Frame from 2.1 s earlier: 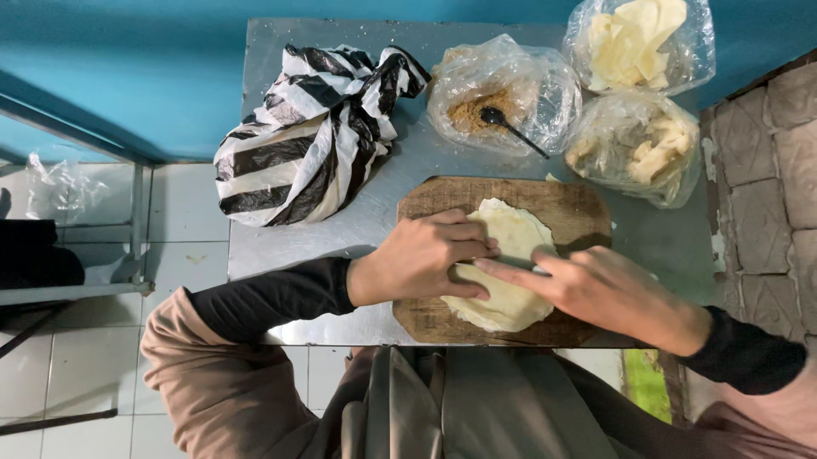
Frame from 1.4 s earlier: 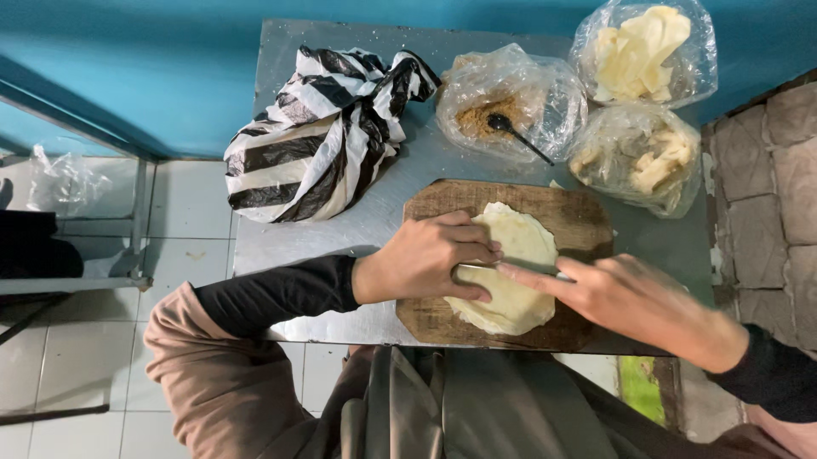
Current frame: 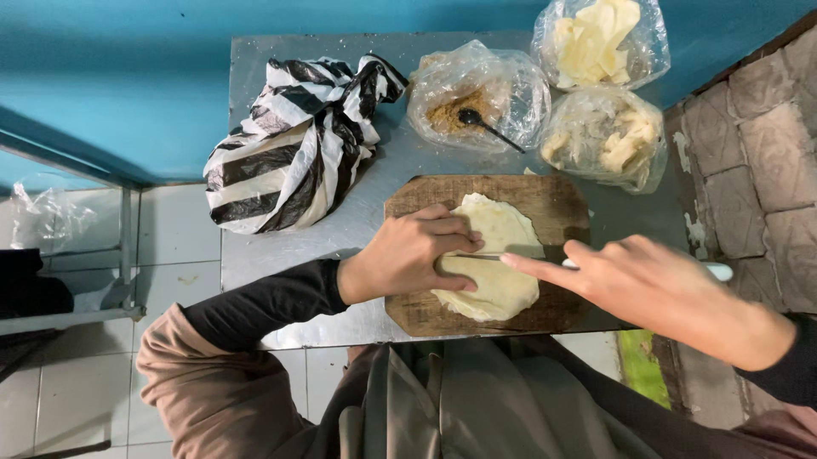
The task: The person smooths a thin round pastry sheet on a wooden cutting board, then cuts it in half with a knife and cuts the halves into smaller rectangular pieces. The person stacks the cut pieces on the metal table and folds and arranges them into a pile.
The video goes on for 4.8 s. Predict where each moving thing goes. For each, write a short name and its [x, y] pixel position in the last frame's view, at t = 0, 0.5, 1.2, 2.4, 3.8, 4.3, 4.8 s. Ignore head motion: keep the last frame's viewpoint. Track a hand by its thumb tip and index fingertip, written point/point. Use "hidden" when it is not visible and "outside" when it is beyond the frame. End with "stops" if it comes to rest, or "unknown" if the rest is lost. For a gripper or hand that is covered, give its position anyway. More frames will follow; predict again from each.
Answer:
white-handled kitchen knife: [567, 264] [560, 256] [533, 256] [599, 266] [509, 196] [505, 196] [527, 246]
left hand: [471, 289]/[476, 247] [472, 288]/[478, 246] [475, 284]/[479, 245] [476, 285]/[481, 245] [486, 234]/[479, 206] [480, 234]/[476, 195] [480, 236]/[484, 197]
right hand: [611, 263]/[509, 248] [587, 255]/[523, 255] [548, 256]/[495, 252] [632, 266]/[552, 259] [503, 238]/[502, 205] [496, 236]/[484, 196] [556, 255]/[544, 232]

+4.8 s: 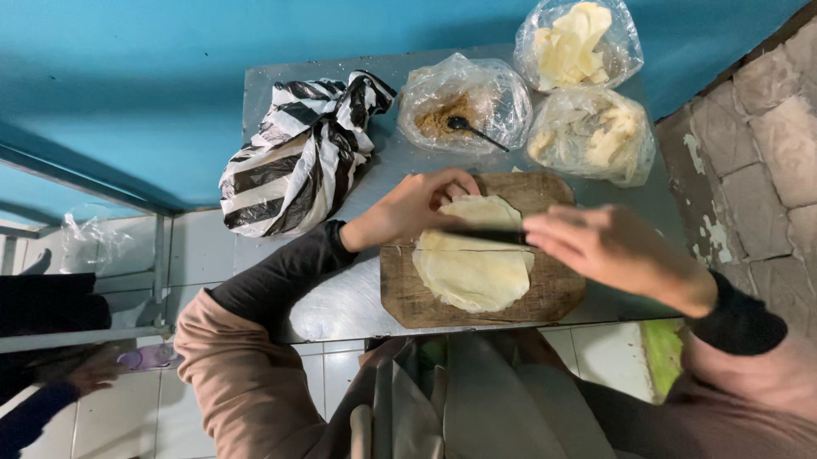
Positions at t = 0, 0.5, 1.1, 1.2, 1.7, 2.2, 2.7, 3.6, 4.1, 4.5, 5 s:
white-handled kitchen knife: [511, 236] [517, 245] [497, 247] [508, 248] [581, 256] [632, 261] [646, 267] [520, 190] [532, 209] [504, 278] [518, 305]
thin pale pastry sheets: [475, 254] [471, 250] [471, 250] [471, 250] [471, 250] [471, 250] [470, 254] [476, 250] [479, 258] [481, 271] [484, 276]
left hand: [465, 228]/[468, 192] [466, 221]/[468, 196] [464, 221]/[466, 192] [462, 220]/[465, 192] [463, 218]/[463, 192] [463, 218]/[464, 191] [452, 208]/[453, 181] [475, 223]/[484, 177] [476, 225]/[474, 170] [457, 285]/[468, 267] [453, 307]/[473, 288]
right hand: [538, 242]/[526, 222] [551, 251]/[509, 230] [524, 257]/[468, 233] [540, 256]/[479, 231] [659, 249]/[570, 250] [710, 259]/[610, 247] [705, 287]/[630, 245] [503, 234]/[498, 212] [514, 238]/[521, 206] [523, 281]/[505, 267] [530, 309]/[507, 281]

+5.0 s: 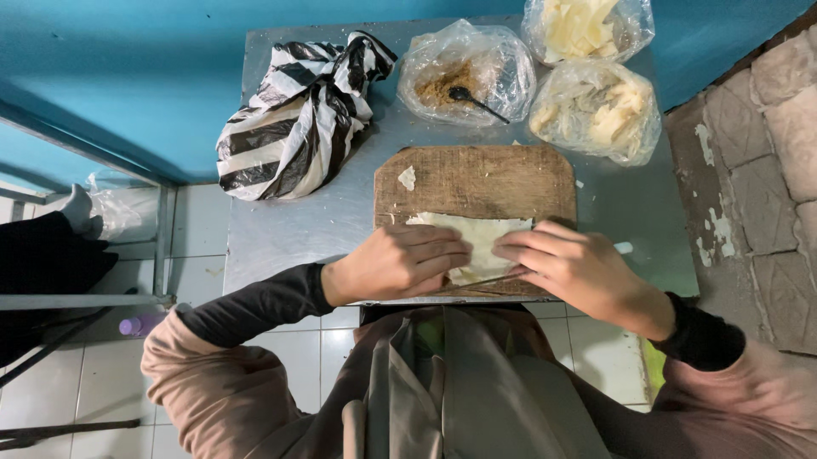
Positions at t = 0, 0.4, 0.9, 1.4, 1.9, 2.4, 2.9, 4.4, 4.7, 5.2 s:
white-handled kitchen knife: [508, 275] [546, 227] [516, 204] [508, 215] [511, 213] [545, 227] [512, 249] [543, 210] [507, 199] [504, 209]
thin pale pastry sheets: [476, 246] [480, 248] [467, 249] [473, 252] [462, 231] [461, 216] [454, 213] [465, 210] stops
left hand: [442, 274]/[463, 255] [446, 292]/[471, 263] [444, 236]/[426, 200] [444, 245]/[432, 220] [439, 204]/[438, 185] [451, 177]/[460, 161] [466, 167]/[484, 131] [447, 266]/[465, 214] [434, 246]/[456, 229] [462, 226]/[463, 185]
right hand: [519, 280]/[498, 251] [524, 250]/[515, 227] [505, 240]/[520, 216] [503, 249]/[512, 212] [498, 242]/[501, 207] [523, 255]/[523, 213] [499, 273]/[496, 262] [561, 242]/[558, 212] [536, 219]/[506, 190] [530, 216]/[492, 192]

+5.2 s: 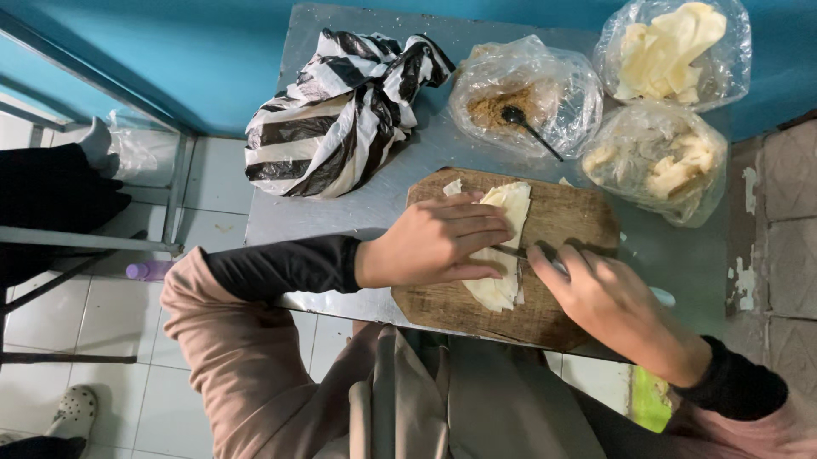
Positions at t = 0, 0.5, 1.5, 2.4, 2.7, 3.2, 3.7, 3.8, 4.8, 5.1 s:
white-handled kitchen knife: [543, 261] [540, 256] [546, 258] [544, 250] [539, 248] [532, 238] [522, 241] [521, 241] [511, 245] [556, 260]
left hand: [497, 279]/[506, 234] [493, 269]/[499, 229] [500, 266]/[505, 183] [499, 264]/[499, 183] [502, 261]/[505, 184] [500, 251]/[501, 222] stops
right hand: [569, 274]/[534, 241] [556, 275]/[558, 256] [594, 271]/[552, 248] [590, 263]/[552, 239] [587, 264]/[551, 239] [576, 254]/[552, 230] [560, 262]/[536, 235] [556, 262]/[534, 234] [565, 262]/[532, 232] [629, 275]/[575, 257]

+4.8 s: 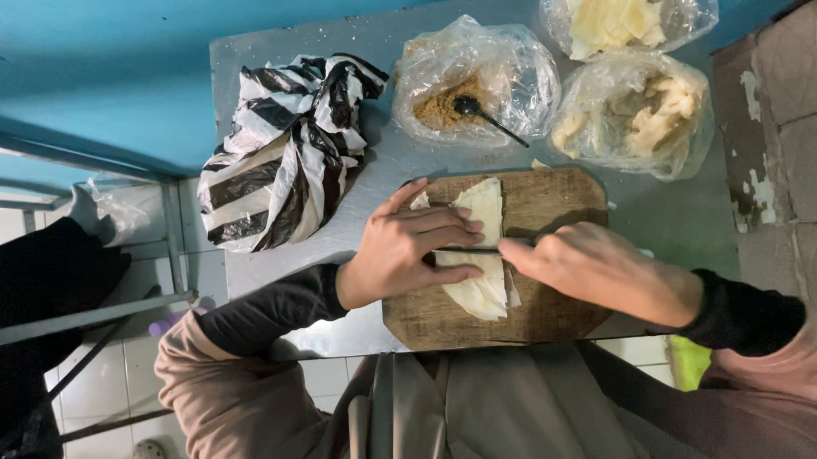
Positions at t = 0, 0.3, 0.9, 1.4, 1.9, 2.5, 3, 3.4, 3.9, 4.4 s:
white-handled kitchen knife: [493, 251] [542, 260] [544, 262] [638, 299] [549, 263] [514, 257] [511, 254] [523, 254] [519, 256] [510, 252]
right hand: [554, 256]/[511, 235] [623, 259]/[560, 256] [621, 274]/[576, 249] [700, 357]/[647, 289] [591, 266]/[505, 254] [548, 242]/[466, 251] [548, 250]/[459, 246] [560, 242]/[464, 251] [560, 242]/[470, 260] [553, 244]/[459, 249]

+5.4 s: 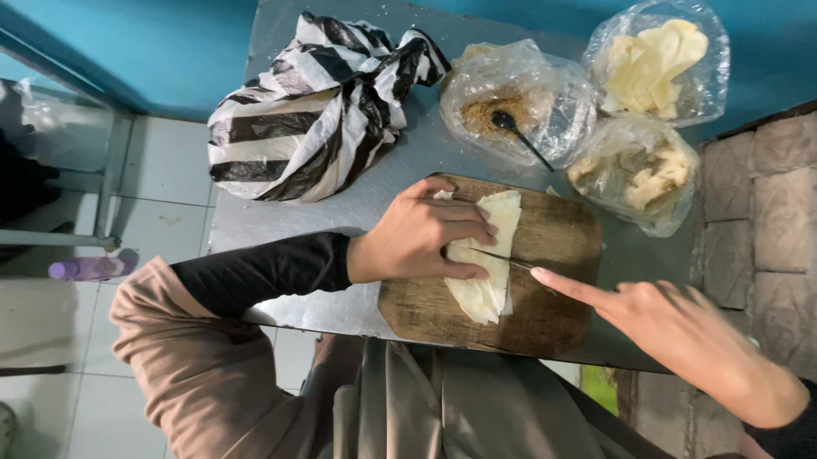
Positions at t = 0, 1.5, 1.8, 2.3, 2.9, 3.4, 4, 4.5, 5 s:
white-handled kitchen knife: [562, 279] [591, 271] [589, 270] [586, 265] [609, 305] [609, 305] [609, 305] [585, 271] [595, 285]
thin pale pastry sheets: [485, 256] [487, 261] [492, 263] [501, 275] [496, 256] [491, 287] [482, 264] [478, 256] [478, 256]
left hand: [483, 274]/[485, 241] [489, 244]/[495, 199] [497, 240]/[501, 203] [510, 245]/[522, 194] [500, 313]/[511, 287] [481, 322]/[488, 295] [470, 264]/[478, 264] [444, 198]/[454, 170] [461, 181]/[455, 173]
right hand: [636, 306]/[546, 259] [585, 293]/[604, 286] [576, 292]/[599, 282] [545, 285]/[588, 238] [505, 230]/[500, 196] [551, 219]/[548, 182] [484, 241]/[481, 207] [551, 273]/[580, 245] [560, 337]/[605, 324]

